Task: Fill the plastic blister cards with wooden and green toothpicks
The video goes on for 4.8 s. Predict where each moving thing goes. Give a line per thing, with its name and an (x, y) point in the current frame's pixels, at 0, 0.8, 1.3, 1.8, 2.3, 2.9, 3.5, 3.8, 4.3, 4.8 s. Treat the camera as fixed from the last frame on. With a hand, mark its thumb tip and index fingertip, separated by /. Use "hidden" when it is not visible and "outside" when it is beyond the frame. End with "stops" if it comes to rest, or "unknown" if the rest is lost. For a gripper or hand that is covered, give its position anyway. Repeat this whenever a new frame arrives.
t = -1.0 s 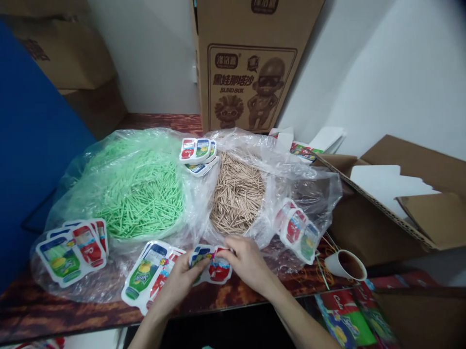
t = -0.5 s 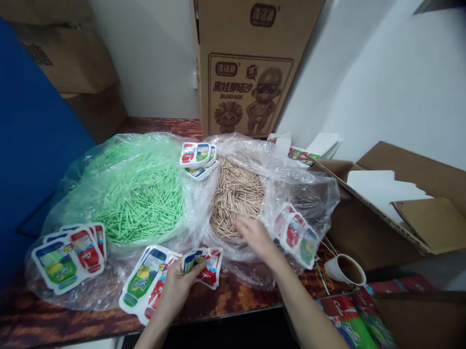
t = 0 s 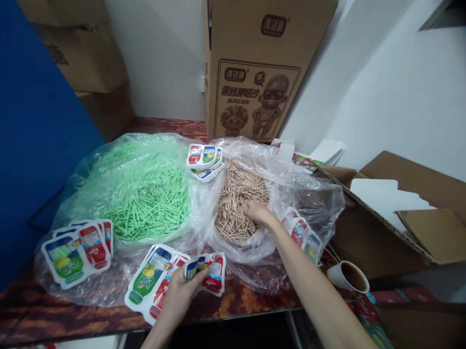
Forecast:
green and red soda-print pouch card: (205, 271) (197, 272) (172, 263) (172, 267) (173, 266) (168, 262) (177, 277) (186, 280) (192, 284) (199, 279)
bunch of wooden toothpicks: (246, 207) (249, 202) (227, 257) (223, 278) (224, 279) (221, 277) (223, 277) (239, 253) (240, 211) (256, 205)
left hand: (209, 271)/(205, 278) (203, 271)/(200, 273) (178, 261)/(173, 258) (178, 264)/(172, 261) (179, 264)/(174, 263) (177, 262)/(172, 259) (183, 279)/(180, 280) (189, 281)/(187, 286) (198, 283)/(196, 285) (203, 279)/(201, 282)
right hand: (243, 212)/(243, 214) (242, 197)/(248, 198) (224, 257)/(217, 251) (218, 279)/(212, 270) (215, 279)/(209, 283) (216, 279)/(209, 283) (215, 278)/(209, 281) (238, 246)/(234, 246) (240, 214)/(240, 218) (251, 199)/(249, 202)

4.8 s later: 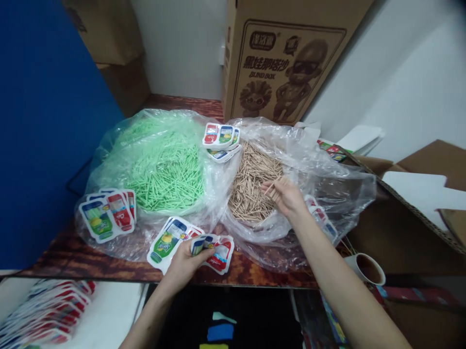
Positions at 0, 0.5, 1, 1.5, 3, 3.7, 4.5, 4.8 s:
green and red soda-print pouch card: (213, 250) (221, 252) (216, 243) (211, 242) (102, 223) stops
bunch of wooden toothpicks: (272, 189) (240, 221) (228, 235) hidden hidden hidden hidden hidden
left hand: (216, 251)/(214, 253) (225, 252)/(223, 253) (218, 245)/(217, 244) (212, 243)/(212, 245) (162, 232)/(160, 236) (154, 229)/(160, 218) (152, 238)/(156, 240) (154, 239)/(157, 239)
right hand: (267, 183)/(266, 186) (238, 210)/(237, 212) (233, 229)/(229, 211) (232, 236)/(224, 233) (204, 259)/(196, 265) (198, 219)/(191, 217) (175, 191)/(179, 187) (185, 180)/(186, 182)

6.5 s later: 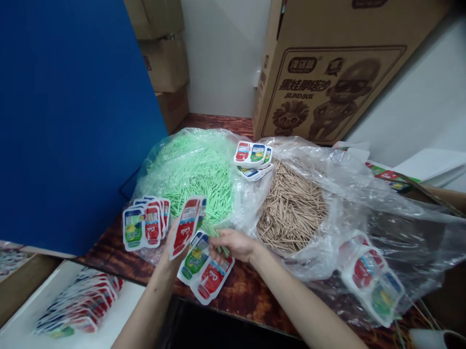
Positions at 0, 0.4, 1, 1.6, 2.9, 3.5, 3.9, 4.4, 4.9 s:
green and red soda-print pouch card: hidden hidden (183, 251) (185, 252) (174, 266) (174, 262) (197, 273) (232, 293) (242, 281)
bunch of green toothpicks: (217, 239) (230, 251) (250, 269) (249, 270) (213, 204) (217, 203) (230, 214) (251, 236) hidden
right hand: (208, 239)/(213, 247) (223, 254)/(225, 260) (246, 268)/(239, 271) (244, 270)/(237, 271) (213, 208)/(211, 213) (207, 205)/(207, 203) (223, 212)/(223, 211) (250, 222)/(248, 227) (245, 253)/(239, 233)

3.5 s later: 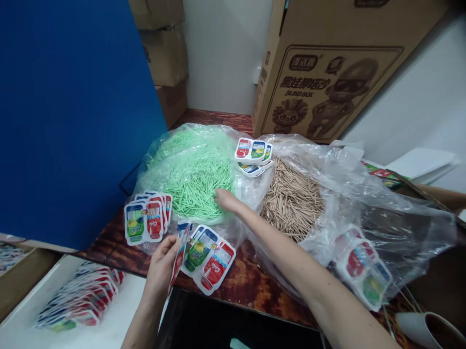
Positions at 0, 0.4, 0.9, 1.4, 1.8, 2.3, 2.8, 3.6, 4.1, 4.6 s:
green and red soda-print pouch card: (179, 254) (202, 264) (235, 282) (245, 270) (253, 281) (251, 272) (254, 268) (239, 265) stops
bunch of green toothpicks: (218, 198) (232, 208) (254, 228) hidden hidden hidden hidden hidden hidden hidden
bunch of wooden toothpicks: hidden hidden hidden hidden hidden hidden hidden (286, 212) (296, 207) (305, 201)
left hand: (188, 244)/(182, 243) (204, 246)/(200, 248) (236, 260)/(232, 262) (231, 253)/(229, 250) (247, 273)/(242, 262) (254, 272)/(251, 268) (259, 267)/(256, 266) (244, 266)/(240, 267) stops
right hand: (208, 200)/(208, 198) (226, 207)/(225, 205) (253, 215)/(252, 219) (249, 244)/(243, 225) (255, 256)/(244, 259) (259, 263)/(269, 278) (270, 255)/(273, 266) (280, 213)/(282, 211) (294, 201)/(299, 202) (300, 192)/(306, 191)

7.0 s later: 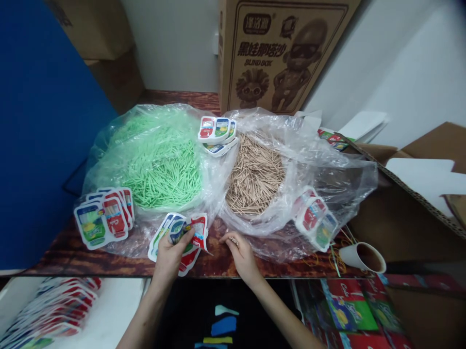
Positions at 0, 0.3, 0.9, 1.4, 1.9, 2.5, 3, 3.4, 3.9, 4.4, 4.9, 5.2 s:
green and red soda-print pouch card: (188, 231) (189, 232) (191, 233) (197, 239) (198, 240) (197, 240) (196, 240) (199, 239) (203, 242) (215, 244) stops
bunch of wooden toothpicks: (233, 239) (233, 240) (233, 241) (235, 235) (265, 201) (260, 200) (236, 240) (238, 240) (238, 238) (235, 211) (231, 217) (235, 219)
left hand: (193, 232)/(190, 231) (192, 233)/(189, 230) (194, 234)/(192, 231) (200, 236)/(197, 238) (202, 239)/(199, 241) (200, 238)/(198, 240) (199, 237)/(197, 238) (202, 237)/(199, 239) (207, 240)/(205, 241) (216, 242)/(215, 243) stops
right hand: (227, 240)/(221, 244) (227, 240)/(221, 244) (226, 240)/(221, 244) (235, 231)/(231, 235) (263, 202)/(266, 207) (260, 189)/(258, 195) (229, 238)/(225, 241) (230, 239)/(224, 241) (230, 237)/(222, 238) (238, 200)/(235, 204) (229, 211)/(229, 213) (231, 210)/(231, 213)

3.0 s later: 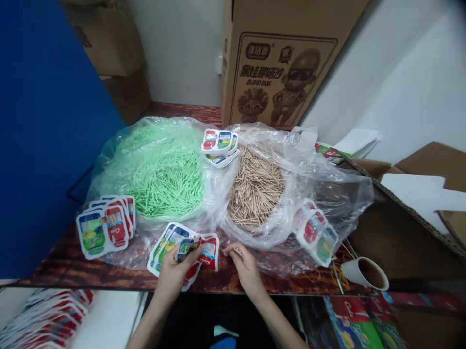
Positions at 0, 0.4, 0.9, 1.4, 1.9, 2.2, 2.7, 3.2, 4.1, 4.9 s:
green and red soda-print pouch card: (198, 250) (201, 249) (205, 253) (216, 256) (217, 256) (219, 258) (215, 247) (186, 247) (105, 234) (105, 234)
green and red soda-print pouch card: (177, 255) (177, 255) (177, 255) (177, 255) (177, 255) (177, 255) (177, 255) (177, 255) (177, 255) (174, 246)
bunch of wooden toothpicks: (238, 252) (239, 252) (240, 250) (239, 222) (235, 227) (238, 230) (224, 239) hidden hidden hidden
left hand: (202, 248)/(199, 248) (205, 248)/(202, 250) (210, 251)/(207, 252) (219, 253)/(218, 254) (218, 252)/(218, 254) (219, 255)/(219, 253) (214, 246)/(212, 251) (182, 246)/(180, 245) (107, 227)/(92, 221) (161, 235)/(162, 240)
right hand: (231, 249)/(227, 252) (232, 250)/(226, 253) (232, 248)/(224, 249) (242, 211)/(238, 215) (233, 222)/(232, 223) (234, 221)/(234, 224) (230, 235)/(221, 231) (230, 240)/(221, 231) (226, 249)/(223, 253) (223, 252)/(219, 255)

